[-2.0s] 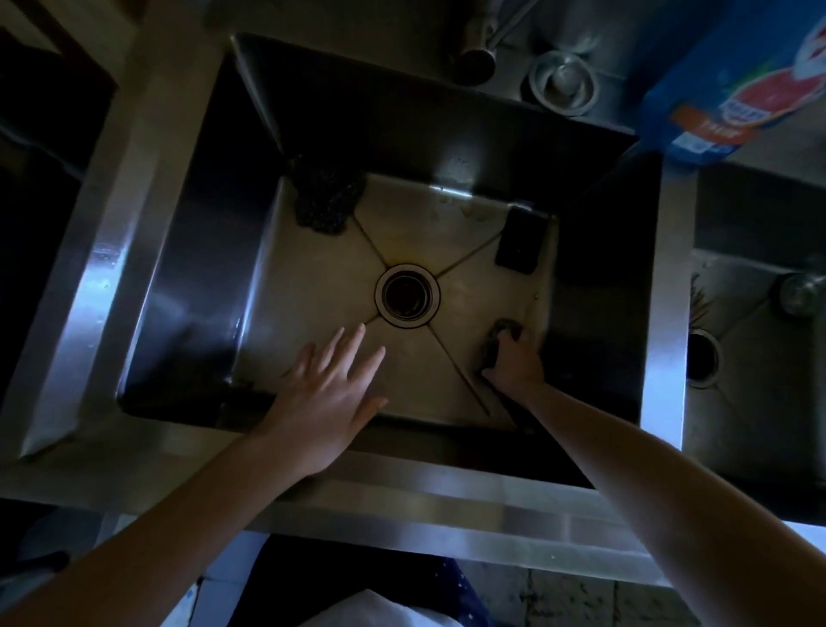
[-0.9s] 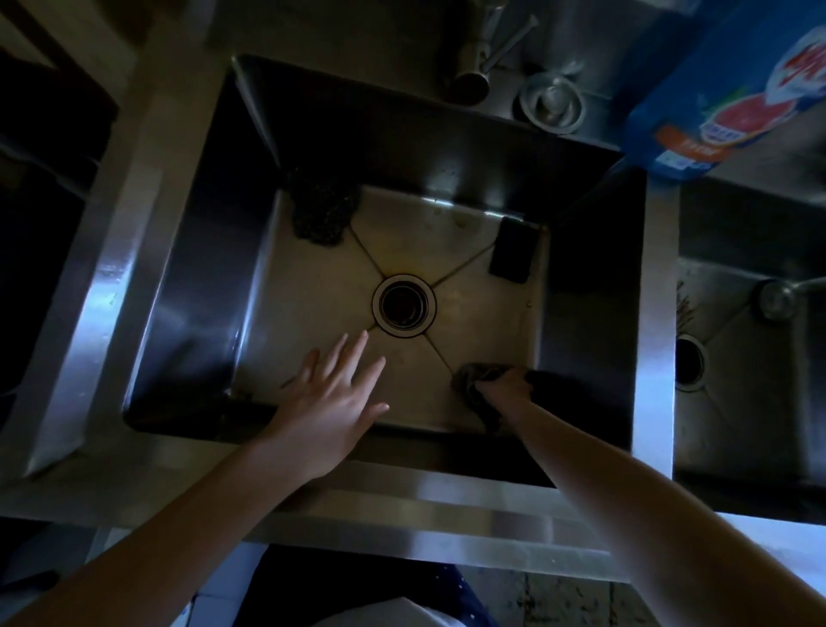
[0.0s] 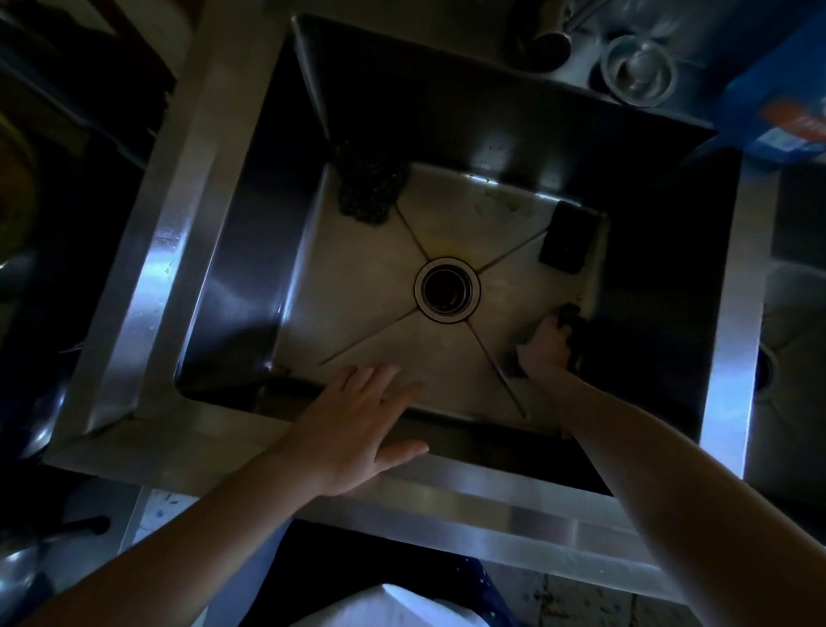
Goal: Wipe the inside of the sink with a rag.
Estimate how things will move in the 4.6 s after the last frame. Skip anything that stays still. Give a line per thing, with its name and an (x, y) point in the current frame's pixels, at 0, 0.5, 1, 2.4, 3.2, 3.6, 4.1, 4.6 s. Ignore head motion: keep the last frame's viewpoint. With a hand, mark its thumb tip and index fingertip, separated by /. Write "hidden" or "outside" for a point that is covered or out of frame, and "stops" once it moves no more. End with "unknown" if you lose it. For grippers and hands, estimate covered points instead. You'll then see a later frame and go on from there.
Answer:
dark gray rag: (558, 336) (541, 335) (561, 310) (465, 206) (460, 200) (408, 276) (349, 251) (399, 322)
left hand: (428, 436)/(412, 388) (426, 430)/(408, 394) (421, 416)/(405, 393) (346, 384)/(332, 372) (345, 383)/(334, 374) stops
right hand: (521, 347)/(549, 323) (526, 379)/(526, 348) (552, 340)/(558, 311) (469, 245)/(460, 214) (469, 241)/(458, 210) (436, 300)/(405, 291) (369, 278)/(344, 266) (422, 338)/(417, 348)

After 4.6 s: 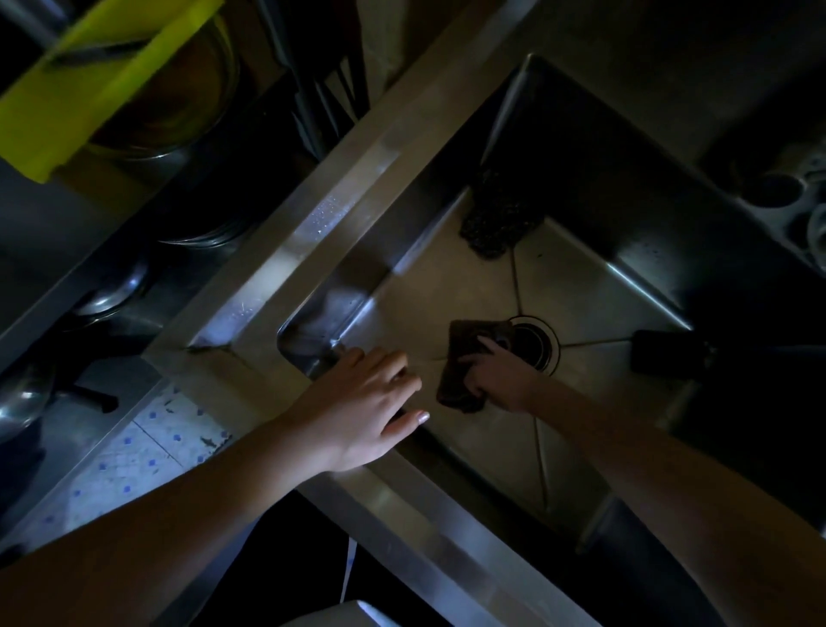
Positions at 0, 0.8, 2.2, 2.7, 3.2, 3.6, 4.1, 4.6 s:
dark gray rag: (469, 359) (482, 377) (573, 451) (580, 471) (578, 428) (459, 297) outside hidden
left hand: (425, 409)/(408, 394) (425, 408)/(404, 396) (443, 386)/(437, 369) (449, 364)/(449, 340) (362, 269)/(375, 240) (132, 149)/(155, 107) outside unknown
right hand: (484, 385)/(474, 392) (502, 432)/(477, 405) (586, 448)/(576, 410) (592, 460)/(588, 416) (597, 409)/(590, 356) (506, 265)/(494, 203) outside unknown

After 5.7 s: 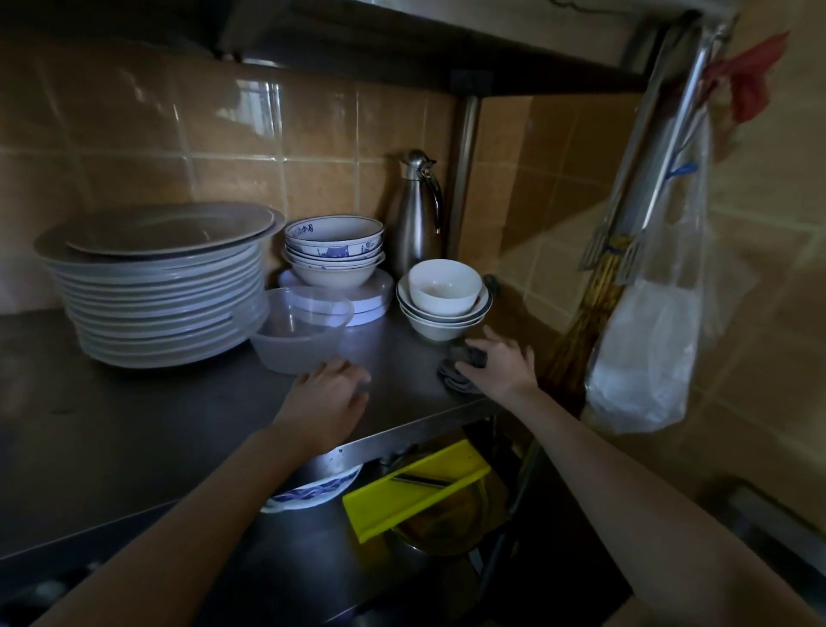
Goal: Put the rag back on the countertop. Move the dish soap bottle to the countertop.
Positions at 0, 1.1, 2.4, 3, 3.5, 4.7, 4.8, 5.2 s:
left hand: (367, 387)/(372, 370) (733, 563)/(726, 539) outside outside outside outside outside unknown
right hand: (458, 360)/(465, 341) outside unknown

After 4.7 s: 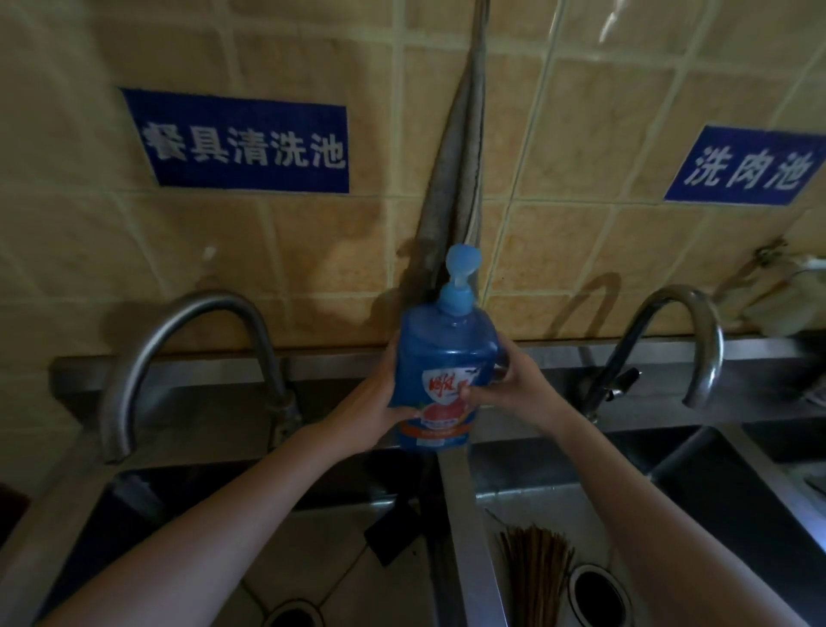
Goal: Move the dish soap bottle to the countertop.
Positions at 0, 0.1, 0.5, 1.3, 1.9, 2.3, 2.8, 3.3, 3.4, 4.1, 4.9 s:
left hand: (433, 408)/(417, 325) (424, 409)/(403, 319) (375, 423)/(344, 305) outside unknown
right hand: (463, 395)/(465, 336) (457, 394)/(461, 332) (422, 400)/(418, 327) outside unknown

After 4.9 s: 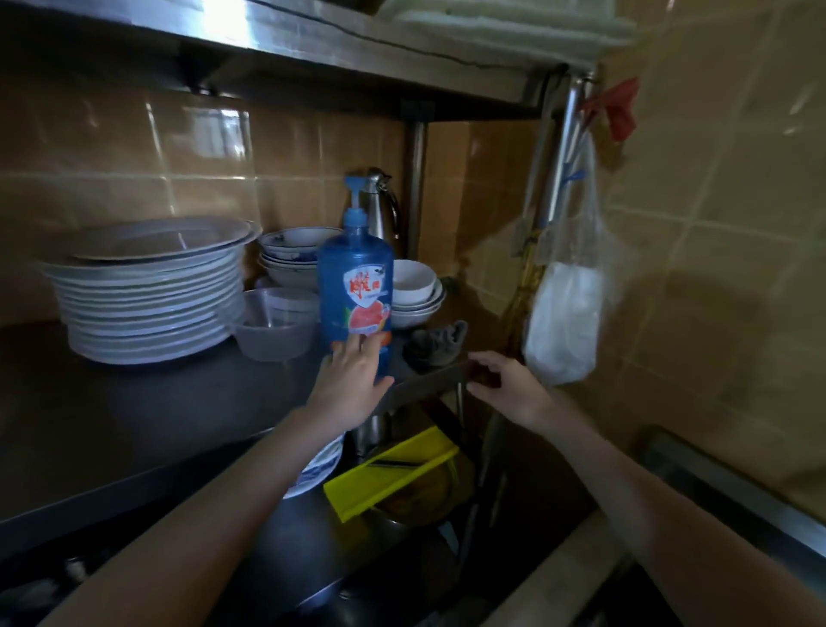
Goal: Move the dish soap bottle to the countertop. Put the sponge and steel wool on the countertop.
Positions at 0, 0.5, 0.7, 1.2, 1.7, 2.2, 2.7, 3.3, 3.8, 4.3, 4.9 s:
left hand: (393, 373)/(383, 328) (540, 487)/(539, 447) (602, 535)/(601, 494) outside/(744, 626) outside outside outside outside outside outside outside
right hand: (469, 384)/(467, 354) (616, 530)/(608, 491) (696, 604)/(688, 556) outside outside outside outside outside outside outside outside

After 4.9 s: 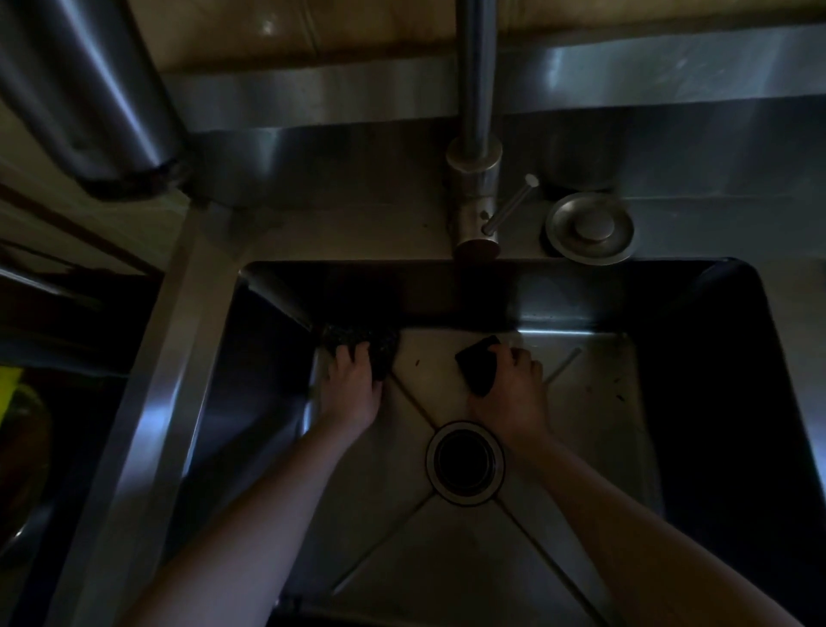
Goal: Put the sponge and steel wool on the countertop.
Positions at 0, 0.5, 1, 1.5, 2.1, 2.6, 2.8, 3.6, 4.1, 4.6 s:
dark rectangular sponge: (481, 366) (482, 368) (476, 382) (481, 384) (448, 382) (413, 426) (380, 447) (318, 483) (269, 504) (51, 515)
steel wool scrubber: (365, 349) (364, 350) (376, 365) (385, 367) (351, 369) (261, 405) (226, 427) (185, 501) (143, 500) outside
left hand: (381, 381)/(365, 346) (379, 378)/(366, 333) (388, 398)/(373, 346) (387, 398)/(377, 348) (351, 409)/(335, 344) (264, 466)/(230, 385) (226, 496)/(192, 402) (176, 567)/(143, 486) (129, 575)/(95, 491) outside
right hand: (474, 396)/(493, 348) (474, 401)/(496, 353) (469, 414)/(490, 364) (472, 417)/(495, 365) (430, 419)/(469, 350) (394, 470)/(439, 373) (353, 494)/(408, 387) (306, 533)/(350, 419) (266, 558)/(300, 439) (56, 598)/(79, 423)

